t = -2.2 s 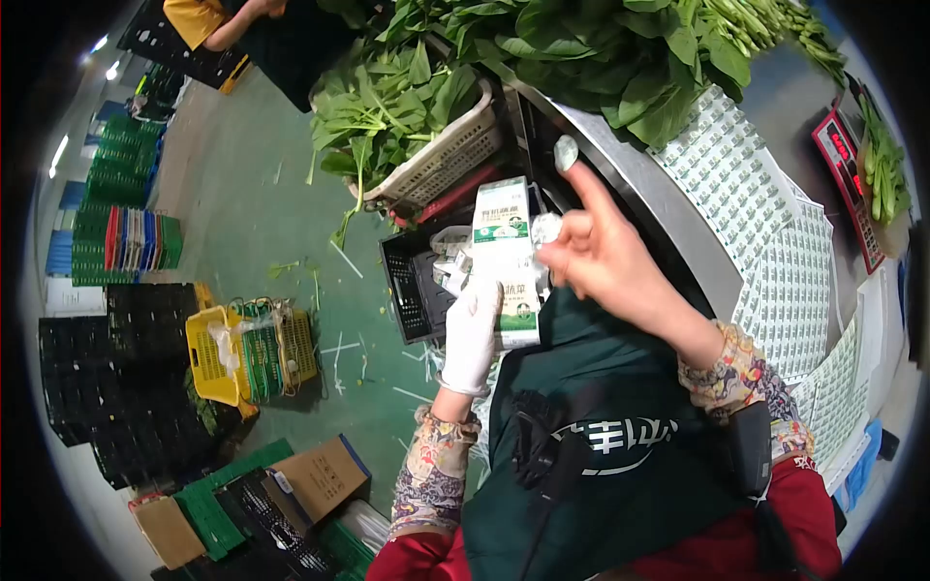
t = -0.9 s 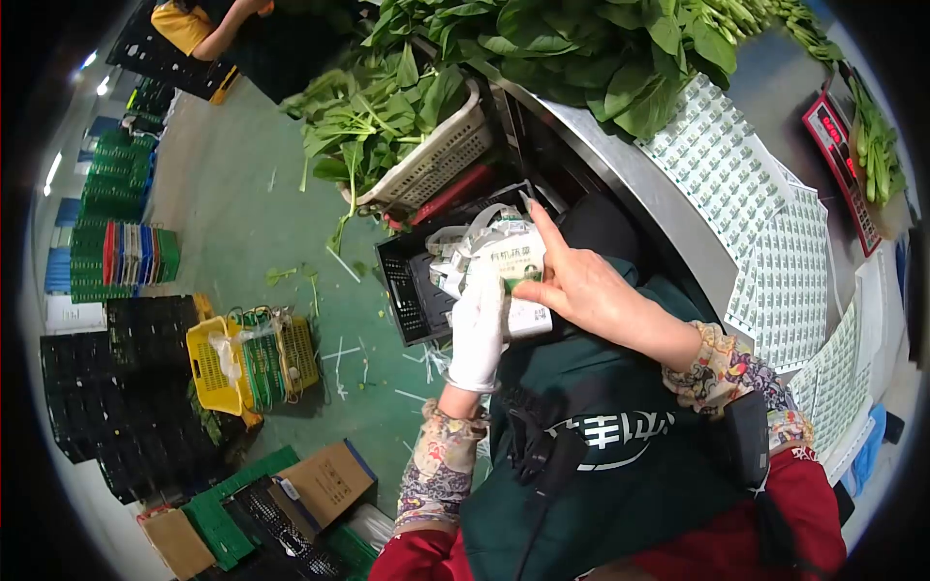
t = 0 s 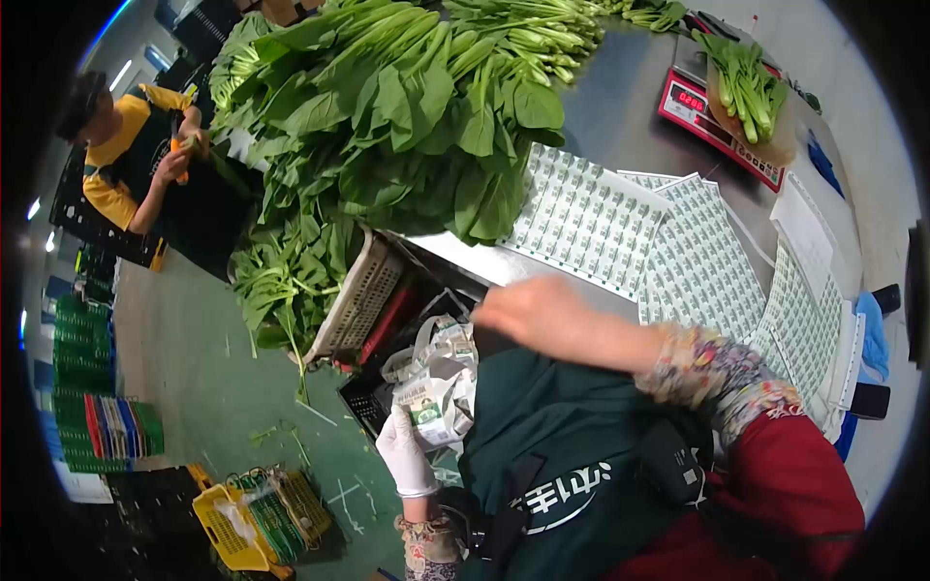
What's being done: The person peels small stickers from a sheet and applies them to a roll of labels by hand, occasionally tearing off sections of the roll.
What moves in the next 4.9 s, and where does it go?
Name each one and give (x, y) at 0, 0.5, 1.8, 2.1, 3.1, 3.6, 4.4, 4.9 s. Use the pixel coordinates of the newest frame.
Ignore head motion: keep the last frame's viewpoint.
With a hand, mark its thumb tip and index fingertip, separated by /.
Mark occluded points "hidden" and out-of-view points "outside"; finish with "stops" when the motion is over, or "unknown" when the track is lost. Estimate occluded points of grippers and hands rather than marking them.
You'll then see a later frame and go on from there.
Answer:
strip of green and white labels: (426, 411) (461, 359) (481, 340) (433, 411) (401, 430) (422, 446) (417, 434) (423, 427)
sheet of small oval stickers: (584, 221) (606, 286) (596, 298) stops
left hand: (394, 408)/(416, 401) (453, 344)/(427, 311) (427, 286)/(444, 273) (350, 392)/(360, 352) (392, 442)/(387, 413) (404, 436)/(411, 422) (391, 423)/(411, 412) (401, 421)/(414, 408)
right hand: (486, 321)/(495, 316) (618, 243)/(614, 232) (581, 224)/(566, 184) (471, 404)/(415, 371) (399, 423)/(373, 360) (425, 446)/(382, 389) (426, 440)/(387, 384) (432, 433)/(412, 384)

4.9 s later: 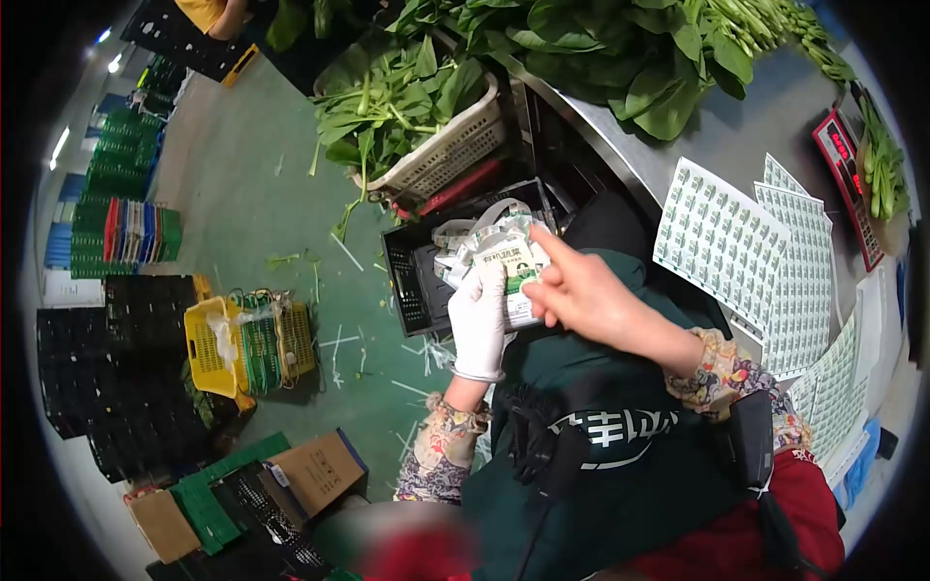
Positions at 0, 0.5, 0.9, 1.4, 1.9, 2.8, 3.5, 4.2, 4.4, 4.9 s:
strip of green and white labels: (516, 283) (540, 260) (520, 277) (484, 274) hidden hidden hidden hidden hidden hidden
sheet of small oval stickers: (721, 244) (721, 244) (721, 244) (722, 244) (628, 274) (559, 223) (505, 254) (591, 302) (652, 293) (717, 272)
left hand: (494, 266)/(509, 260) (520, 288)/(533, 279) (497, 276)/(508, 275) (458, 241)/(471, 256) (562, 230)/(558, 209) (440, 153)/(434, 117) (379, 212)/(381, 199) (464, 260)/(461, 246) (532, 231)/(532, 232) (658, 196)/(657, 209)
right hand: (532, 291)/(529, 230) (557, 222)/(565, 189) (532, 281)/(544, 300) (718, 166)/(727, 164) (648, 196)/(649, 173) (697, 168)/(679, 138) (659, 208)/(641, 170) (701, 228)/(690, 229) (751, 237)/(742, 248) (759, 213)/(753, 192)

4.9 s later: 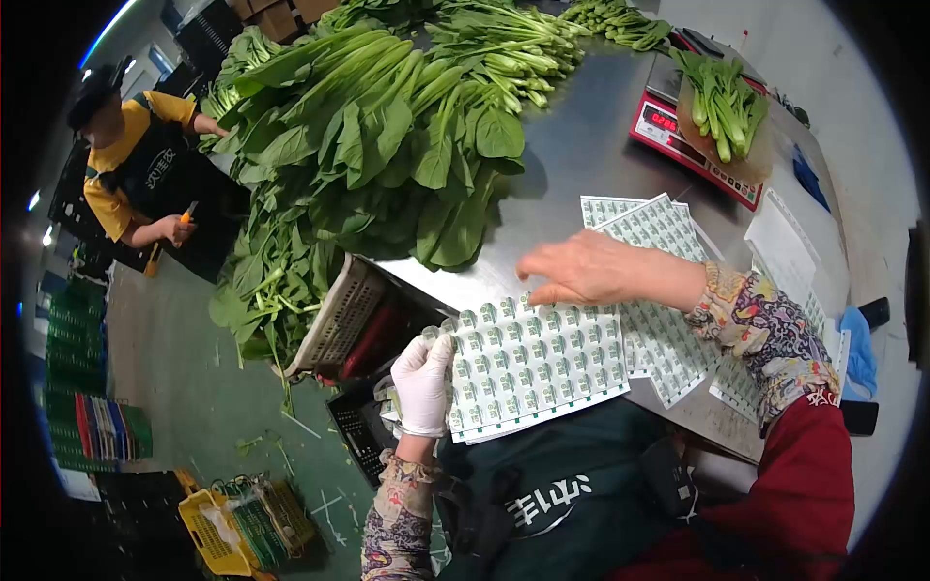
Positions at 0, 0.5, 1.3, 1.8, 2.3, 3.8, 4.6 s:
strip of green and white labels: hidden hidden (369, 467) (368, 440) (374, 457) (369, 448) (390, 441)
sheet of small oval stickers: (535, 363) (558, 316) (537, 327) stops
left hand: (446, 336)/(451, 345) (459, 294)/(466, 282) (343, 460)/(356, 462) (373, 453)/(382, 445) (360, 441)/(366, 433) (352, 444)/(355, 427) (375, 442)/(387, 435)
right hand: (533, 302)/(535, 276) (628, 186)/(617, 182) (410, 403)/(382, 376) (368, 434)/(332, 370) (378, 450)/(329, 404) (381, 450)/(360, 392) (404, 445)/(437, 439)

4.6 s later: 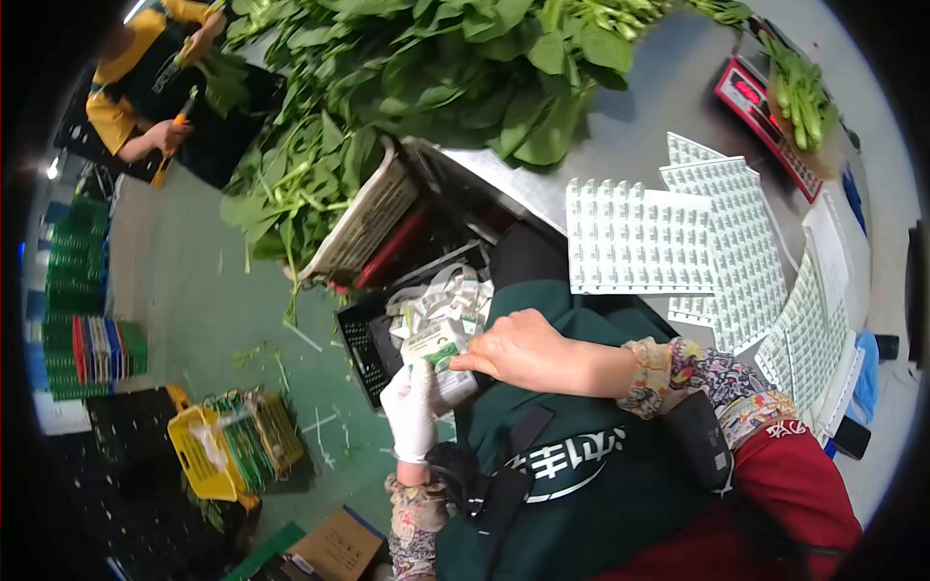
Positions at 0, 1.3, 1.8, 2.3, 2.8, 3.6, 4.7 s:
strip of green and white labels: (440, 359) (496, 296) (478, 333) (472, 340) (460, 361) (443, 364) (445, 351)
left hand: (422, 359)/(434, 351) (488, 238)/(486, 219) (433, 311)/(416, 272) (454, 376)/(439, 341) (415, 362)/(436, 352) (409, 360)/(419, 347) (409, 366)/(422, 357)
right hand: (461, 365)/(499, 361) (650, 220)/(641, 160) (508, 340)/(451, 302) (485, 302)/(426, 269) (450, 360)/(404, 310) (431, 384)/(384, 309) (410, 305)/(408, 269)

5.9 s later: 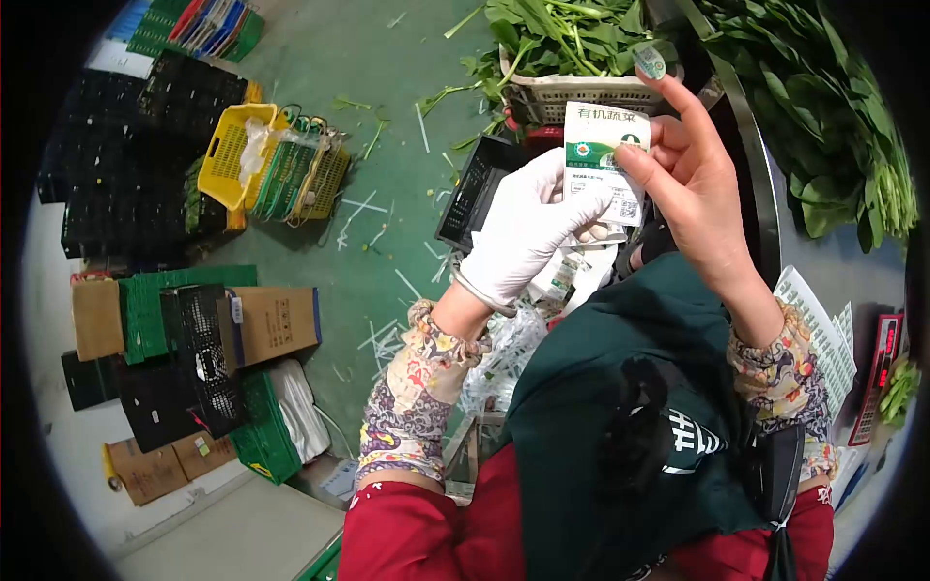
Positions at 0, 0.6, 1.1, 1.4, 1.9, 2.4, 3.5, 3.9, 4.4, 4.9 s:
strip of green and white labels: (604, 163) (532, 266) (532, 266) (532, 266) (532, 266) (532, 266) hidden hidden hidden hidden
strip of green and white labels: hidden hidden hidden hidden outside outside (732, 255) (737, 238) (721, 229) (666, 222)
left hand: (610, 192)/(611, 168) (453, 277)/(440, 271) (219, 365)/(213, 350) unknown
right hand: (626, 152)/(643, 77) (599, 188)/(602, 210) (591, 235)/(596, 242) (586, 247)/(590, 214) (592, 261)/(592, 229) (593, 257)/(595, 233) (812, 259)/(821, 184) (778, 283)/(780, 245) (757, 259)/(741, 272) (795, 302)/(784, 311)

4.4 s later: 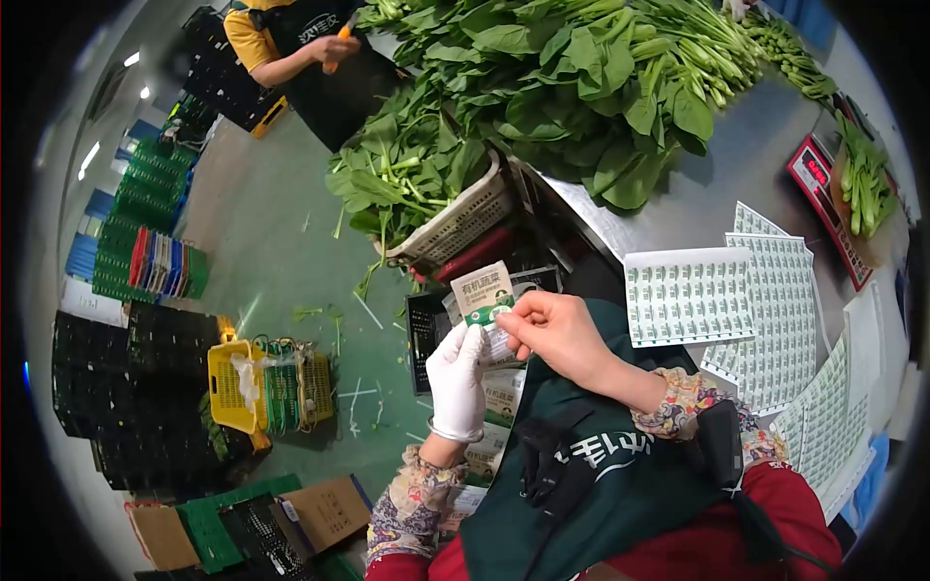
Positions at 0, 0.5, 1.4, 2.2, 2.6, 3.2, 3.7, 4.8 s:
sheet of small oval stickers: (689, 296) (689, 296) (671, 314) (641, 310) (666, 325) (715, 317) (722, 291) (659, 285)
strip of green and white labels: (487, 312) (466, 329) (529, 338) hidden hidden hidden hidden (495, 350)
left hand: (476, 329)/(488, 315) (436, 300)/(448, 296) (510, 279)/(506, 239) (526, 288)/(532, 284) (547, 293)/(544, 289) (637, 258)/(637, 263) (639, 237)/(642, 242) (470, 330)/(487, 335)
right hand: (503, 321)/(510, 332) (606, 297)/(610, 308) (654, 269)/(668, 269) (697, 287)/(685, 253) (717, 289)/(712, 285) (747, 263)/(748, 237) (769, 240)/(763, 228) (508, 337)/(485, 288)

